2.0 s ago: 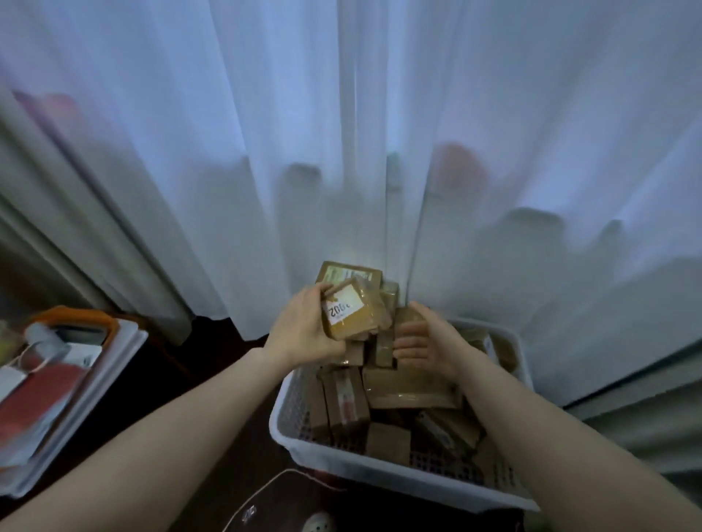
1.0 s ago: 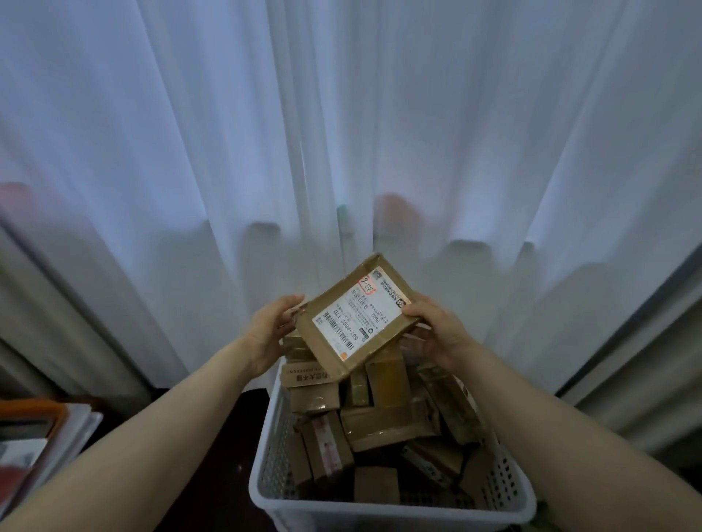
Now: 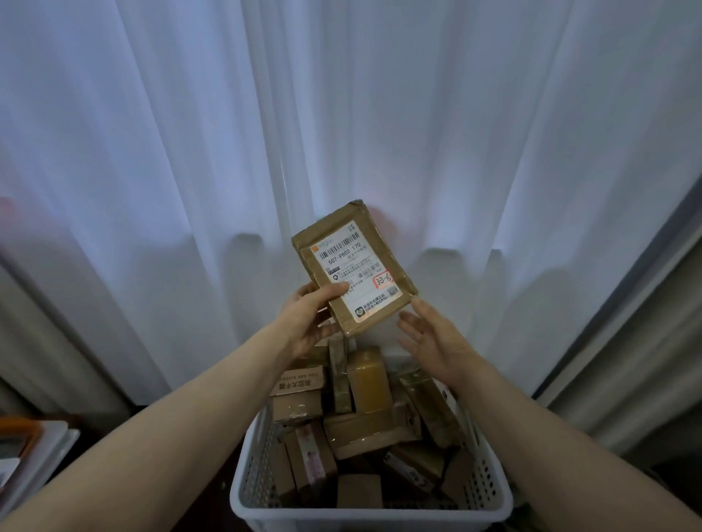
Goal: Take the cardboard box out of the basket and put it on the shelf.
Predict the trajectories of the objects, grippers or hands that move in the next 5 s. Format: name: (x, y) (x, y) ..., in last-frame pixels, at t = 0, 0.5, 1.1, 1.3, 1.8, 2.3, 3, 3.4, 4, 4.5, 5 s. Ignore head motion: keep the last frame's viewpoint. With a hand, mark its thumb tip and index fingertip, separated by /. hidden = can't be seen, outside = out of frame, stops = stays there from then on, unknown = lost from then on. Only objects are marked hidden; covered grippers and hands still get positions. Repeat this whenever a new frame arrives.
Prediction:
small cardboard box with 1002 sticker: (353, 268) (462, 282) (691, 457) outside hidden hidden hidden hidden hidden hidden hidden
left hand: (347, 291)/(337, 284) (426, 301)/(410, 281) (604, 437)/(618, 410) outside outside unknown
right hand: (404, 299)/(397, 300) (479, 305)/(477, 288) outside outside unknown

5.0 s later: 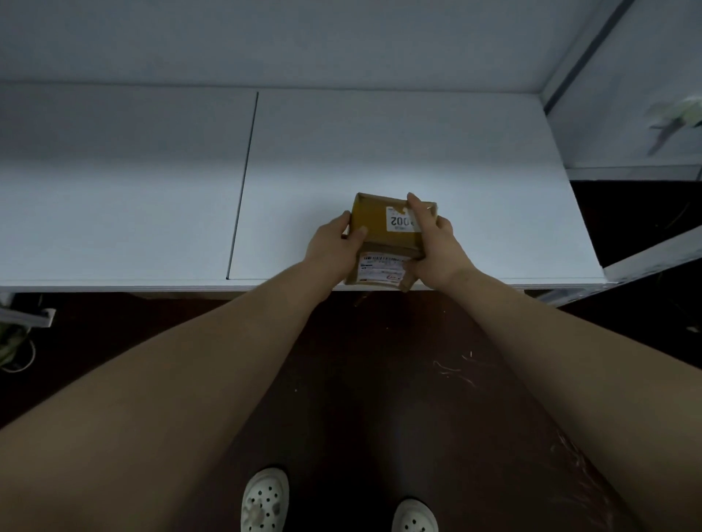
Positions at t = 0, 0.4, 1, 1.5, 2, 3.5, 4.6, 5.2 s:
small cardboard box with 1002 sticker: (389, 239) (389, 225) (390, 225) stops
left hand: (363, 225)/(343, 208) (362, 213)/(345, 202) (359, 214)/(327, 210) (91, 389)/(66, 307) unknown
right hand: (405, 268)/(410, 193) (406, 247)/(409, 178) (408, 255)/(432, 175) (209, 377)/(213, 242) unknown

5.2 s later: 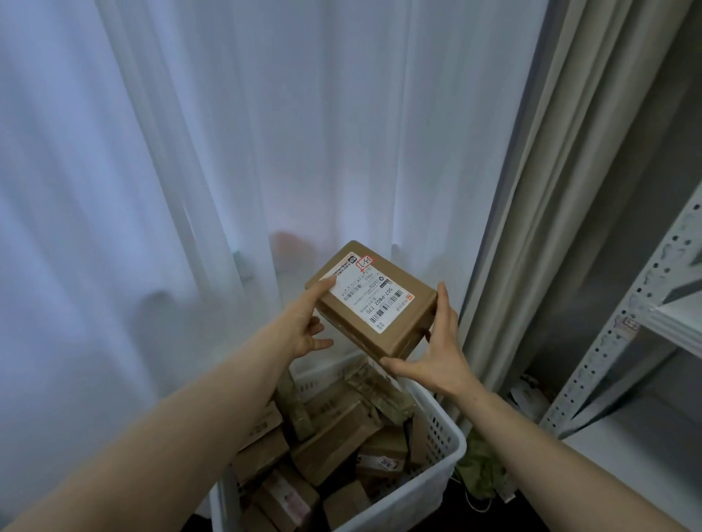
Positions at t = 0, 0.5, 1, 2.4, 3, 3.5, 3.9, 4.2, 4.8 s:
brown cardboard box with yellow-taped sides: (373, 301) (396, 275) (420, 274) (529, 321) outside hidden hidden hidden hidden
left hand: (340, 279)/(327, 298) (360, 276)/(365, 286) (374, 280)/(374, 288) (475, 337)/(470, 327) outside unknown
right hand: (374, 362)/(442, 279) (414, 311)/(427, 304) (451, 265)/(448, 271) (554, 307)/(549, 298) outside unknown

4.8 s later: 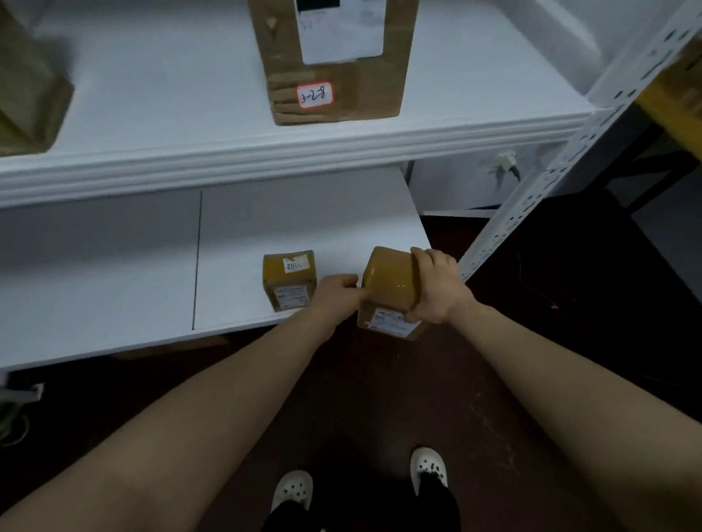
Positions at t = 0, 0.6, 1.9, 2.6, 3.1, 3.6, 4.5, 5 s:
brown cardboard box with yellow-taped sides: (394, 292) (394, 261) (373, 261) (375, 262) (383, 258) stops
left hand: (371, 290)/(356, 276) (374, 276)/(368, 254) (375, 273)/(361, 249) (370, 278)/(358, 248) (319, 329)/(303, 289) outside unknown
right hand: (401, 316)/(416, 244) (415, 275)/(408, 226) (392, 277)/(383, 228) (394, 284)/(383, 234) (351, 339)/(330, 283) outside outside outside

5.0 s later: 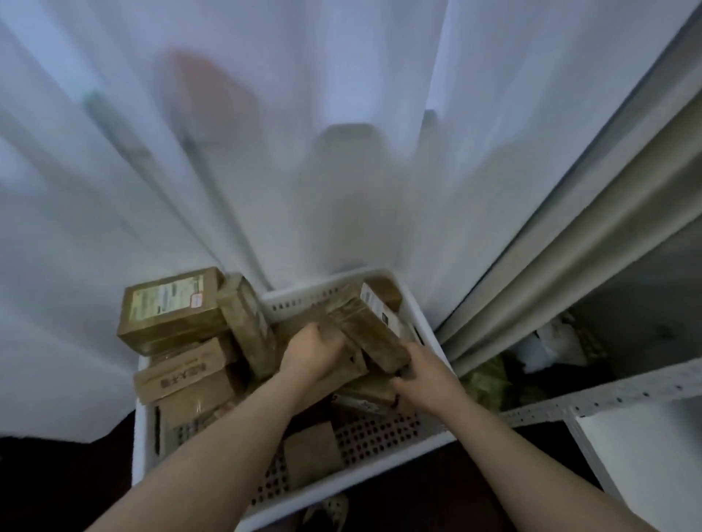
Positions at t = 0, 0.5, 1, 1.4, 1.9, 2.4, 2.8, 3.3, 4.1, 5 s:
long glossy taped box with 010 label: (371, 326) (373, 329) (429, 339) (581, 354) outside outside outside hidden hidden hidden
left hand: (345, 334)/(327, 330) (372, 292)/(342, 304) (402, 297)/(400, 296) outside unknown
right hand: (385, 380)/(390, 344) (407, 361)/(412, 358) (481, 371)/(472, 362) outside unknown

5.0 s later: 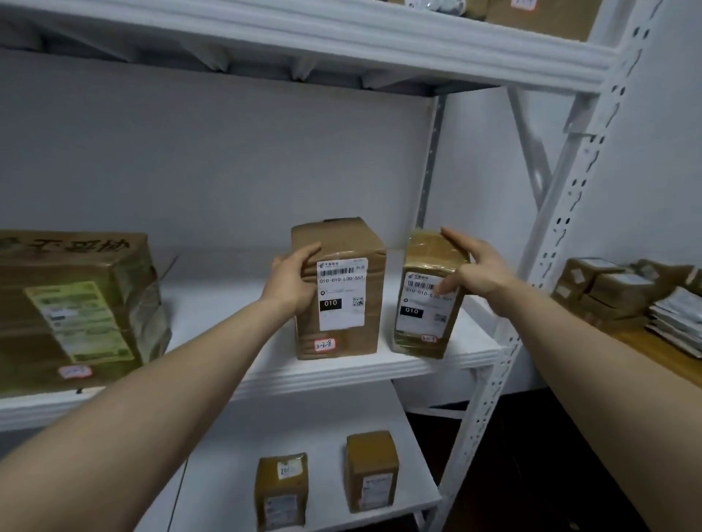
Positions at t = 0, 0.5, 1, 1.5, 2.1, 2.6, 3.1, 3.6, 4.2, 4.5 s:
long glossy taped box with 010 label: (429, 294) (397, 286) (398, 287) (401, 293) (397, 289) (395, 306) (395, 306) hidden hidden hidden
left hand: (320, 287)/(319, 247) (323, 314)/(300, 285) (376, 255)/(364, 206) (402, 252)/(409, 226) (400, 255)/(409, 219) (387, 274)/(385, 225) (127, 452)/(102, 379) unknown
right hand: (439, 290)/(438, 229) (415, 282)/(418, 235) (404, 324)/(405, 299) (409, 326)/(410, 313) (402, 336)/(409, 313) (400, 356)/(418, 326) (178, 465)/(186, 420) unknown

